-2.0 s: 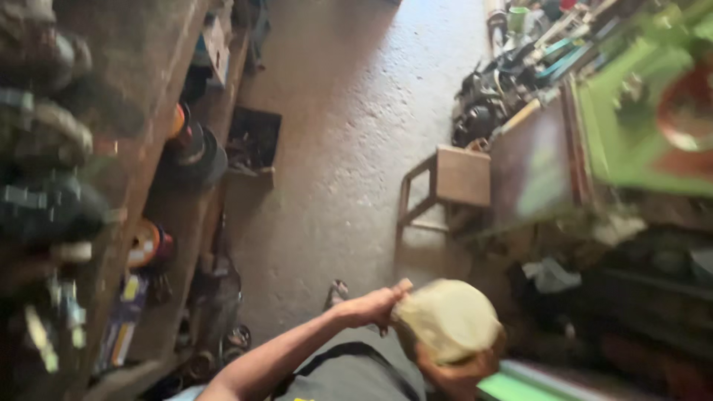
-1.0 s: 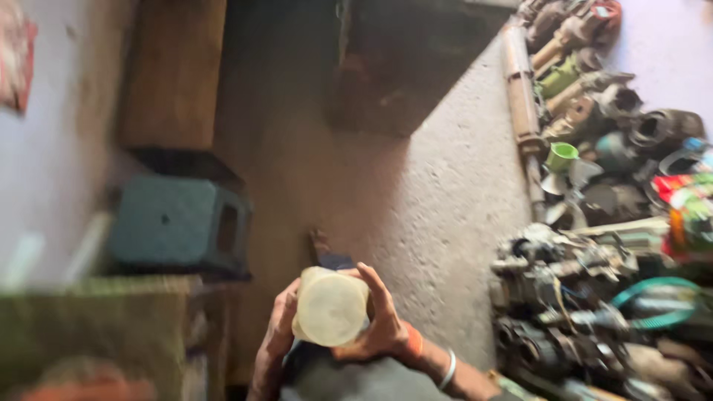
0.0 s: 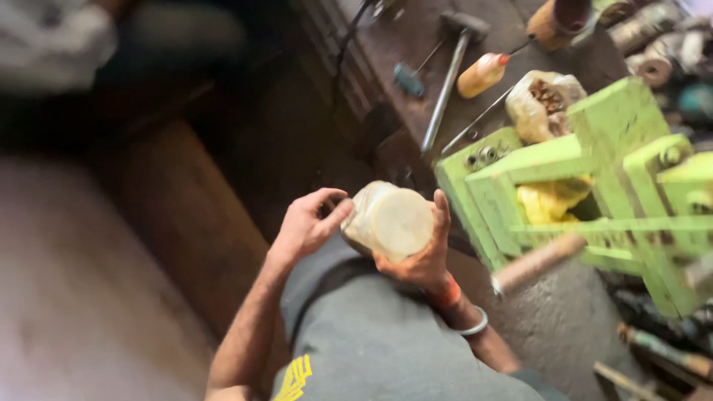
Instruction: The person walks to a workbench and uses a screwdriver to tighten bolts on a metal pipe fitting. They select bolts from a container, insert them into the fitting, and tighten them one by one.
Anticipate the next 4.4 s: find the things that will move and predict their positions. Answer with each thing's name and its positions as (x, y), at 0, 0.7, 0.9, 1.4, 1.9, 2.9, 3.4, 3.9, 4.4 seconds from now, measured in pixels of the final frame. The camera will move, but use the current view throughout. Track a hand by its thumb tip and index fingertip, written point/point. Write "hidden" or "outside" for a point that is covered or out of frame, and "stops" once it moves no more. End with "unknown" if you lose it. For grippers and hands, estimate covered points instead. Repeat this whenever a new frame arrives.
translucent plastic jar of bolts: (382, 221) (447, 110) (466, 114) (481, 62) stops
round pale plastic jar lid: (401, 224) (438, 130) (467, 123) (504, 26) (500, 24) (494, 20) hidden hidden hidden
steel socket-head bolt: hidden hidden hidden hidden hidden hidden hidden (493, 91) (458, 82)
left hand: (346, 204)/(345, 197) (371, 59)/(368, 59) (433, 127)/(484, 85) (494, 63)/(518, 31) unknown
right hand: (377, 251)/(439, 197) (405, 119)/(467, 150) (405, 121)/(480, 148) (445, 142)/(466, 145) (512, 134)/(522, 131) (431, 153)/(433, 158) (444, 158)/(442, 162) (495, 94)/(492, 90) (475, 95)/(489, 85)

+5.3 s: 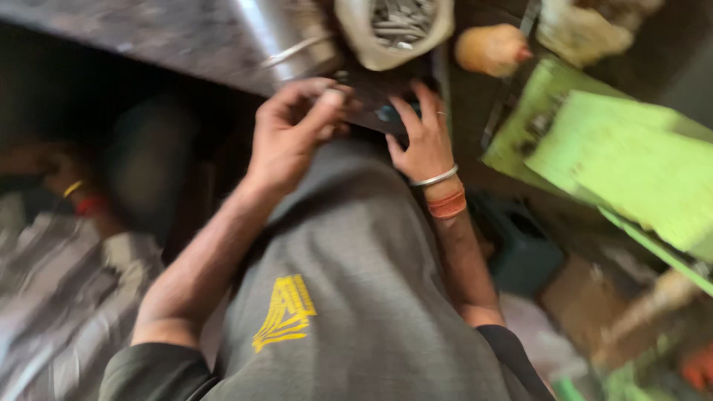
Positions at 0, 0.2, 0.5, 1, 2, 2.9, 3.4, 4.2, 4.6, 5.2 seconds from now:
steel cylindrical pipe fitting: (278, 25) (278, 25) (278, 25) (278, 25) (278, 25) (278, 25) (278, 25) (278, 25) (278, 25) outside
teal T-handle hex screwdriver: (392, 114) (409, 117) (405, 142) (403, 186) (340, 156) (299, 113) (303, 124) (312, 125) (311, 129) (318, 118)
steel socket-head bolt: hidden hidden hidden (344, 99) (288, 35) (252, 2) (257, 27) (272, 42) (286, 45) hidden
left hand: (338, 98)/(344, 89) (363, 108)/(365, 108) (327, 92)/(340, 89) (332, 85)/(348, 81) (291, 56)/(298, 54) (250, 15)/(260, 15) (261, 51)/(268, 54) (276, 66)/(273, 69) (276, 75)/(279, 79) (250, 34)/(303, 21)
right hand: (396, 133)/(401, 100) (401, 131)/(401, 106) (398, 151)/(406, 134) (392, 178)/(403, 176) (329, 141)/(338, 131) (276, 127)/(306, 103) (295, 110)/(305, 99) (311, 133)/(322, 114) (317, 140)/(325, 120) (299, 125)/(331, 114)

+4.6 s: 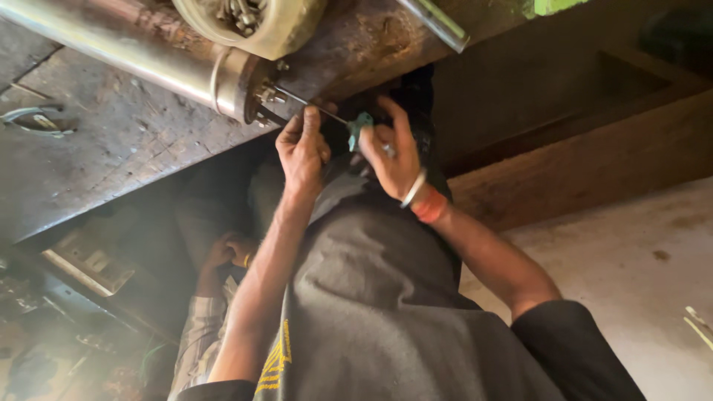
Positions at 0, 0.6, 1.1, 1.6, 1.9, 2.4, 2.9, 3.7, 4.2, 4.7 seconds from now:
steel cylindrical pipe fitting: (139, 47) (154, 36) (145, 30) (151, 39) (146, 39) (148, 35) (148, 32) (149, 29) (145, 28) (150, 36)
teal T-handle hex screwdriver: (352, 127) (350, 113) (356, 141) (349, 137) (348, 154) (350, 155) (355, 140) (356, 150) (351, 152) (355, 158)
left hand: (310, 107)/(322, 104) (254, 108)/(260, 67) (267, 136)/(271, 119) (272, 135)/(270, 110) (265, 139)/(267, 115) (276, 132)/(272, 114) (274, 133)/(273, 112) (276, 131)/(273, 115) (277, 129)/(277, 113) (279, 132)/(280, 116)
right hand: (361, 132)/(371, 104) (348, 130)/(359, 99) (352, 143)/(361, 120) (348, 137)/(358, 114) (345, 151)/(361, 119) (362, 123)/(347, 122) (372, 107)/(344, 113) (349, 128)/(344, 122) (349, 162)/(366, 138) (340, 185)/(379, 127)

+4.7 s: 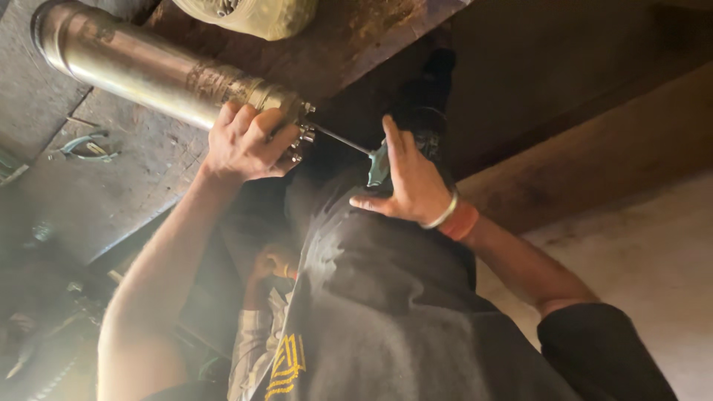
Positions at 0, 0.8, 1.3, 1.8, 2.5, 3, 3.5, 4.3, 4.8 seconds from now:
steel cylindrical pipe fitting: (165, 80) (169, 100) (178, 103) (172, 90) (176, 101) (184, 98) (186, 96) (189, 92) (191, 99)
teal T-handle hex screwdriver: (373, 157) (381, 147) (381, 156) (379, 149) (379, 153) (388, 152) (384, 139) (397, 145) (405, 153)
left hand: (297, 143)/(294, 129) (299, 148)/(300, 132) (303, 150)/(304, 131) (299, 147)/(302, 119) (310, 148)/(312, 139) (317, 152)/(320, 122) (316, 128)/(313, 104) (322, 148)/(323, 127) (326, 145)/(324, 131)
right hand: (361, 186)/(394, 121) (382, 155)/(398, 127) (368, 184)/(398, 115) (365, 161)/(383, 146) (381, 137)/(382, 152) (368, 144)/(387, 112) (371, 131)/(374, 128) (377, 144)/(382, 145) (393, 129)/(405, 148)

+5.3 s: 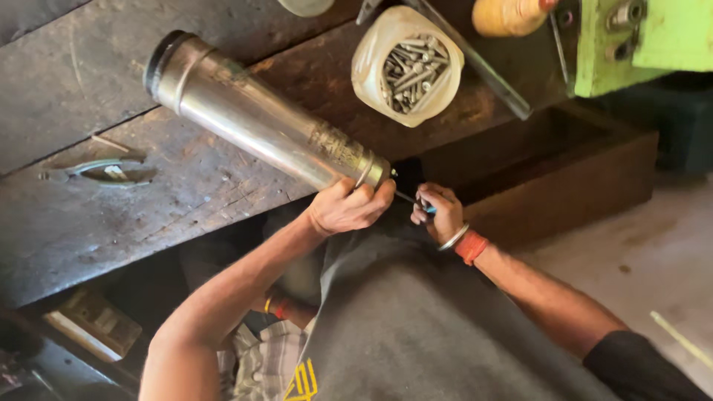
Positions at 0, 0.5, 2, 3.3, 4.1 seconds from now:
steel cylindrical pipe fitting: (267, 123) (270, 119) (270, 112) (258, 101) (258, 102)
teal T-handle hex screwdriver: (422, 205) (419, 178) (403, 189) (407, 192) (419, 196)
left hand: (379, 198)/(388, 182) (365, 196)/(386, 160) (361, 183)/(375, 121) (345, 167)/(381, 130) (358, 170)/(381, 136)
right hand: (424, 187)/(425, 195) (411, 170)/(410, 165) (397, 179)/(390, 178) (402, 181)/(396, 180) (416, 181)/(423, 183)

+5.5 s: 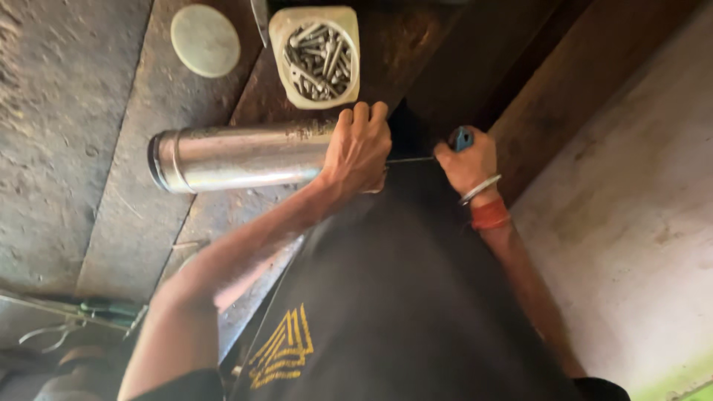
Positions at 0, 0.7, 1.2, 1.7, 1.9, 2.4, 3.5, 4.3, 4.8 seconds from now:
steel cylindrical pipe fitting: (265, 156) (263, 156) (261, 149) (258, 140) (263, 144) (268, 140) (264, 143) (268, 135) (234, 140)
teal T-handle hex screwdriver: (450, 149) (449, 161) (452, 161) (462, 141) (464, 132) (450, 143) (467, 127) (486, 113) (445, 109)
left hand: (370, 164)/(368, 146) (374, 168)/(367, 142) (369, 163)/(366, 138) (382, 151)/(376, 122) (381, 146)/(375, 119) (386, 139)/(375, 107) (396, 172)/(382, 115) (403, 166)/(392, 102) (381, 166)/(375, 102)
right hand: (436, 143)/(449, 153) (483, 131)/(440, 140) (461, 154)/(436, 145) (449, 148)/(448, 110) (450, 136)/(439, 133) (468, 154)/(431, 109) (462, 103)/(468, 92) (475, 79)/(488, 90) (480, 91)/(463, 79)

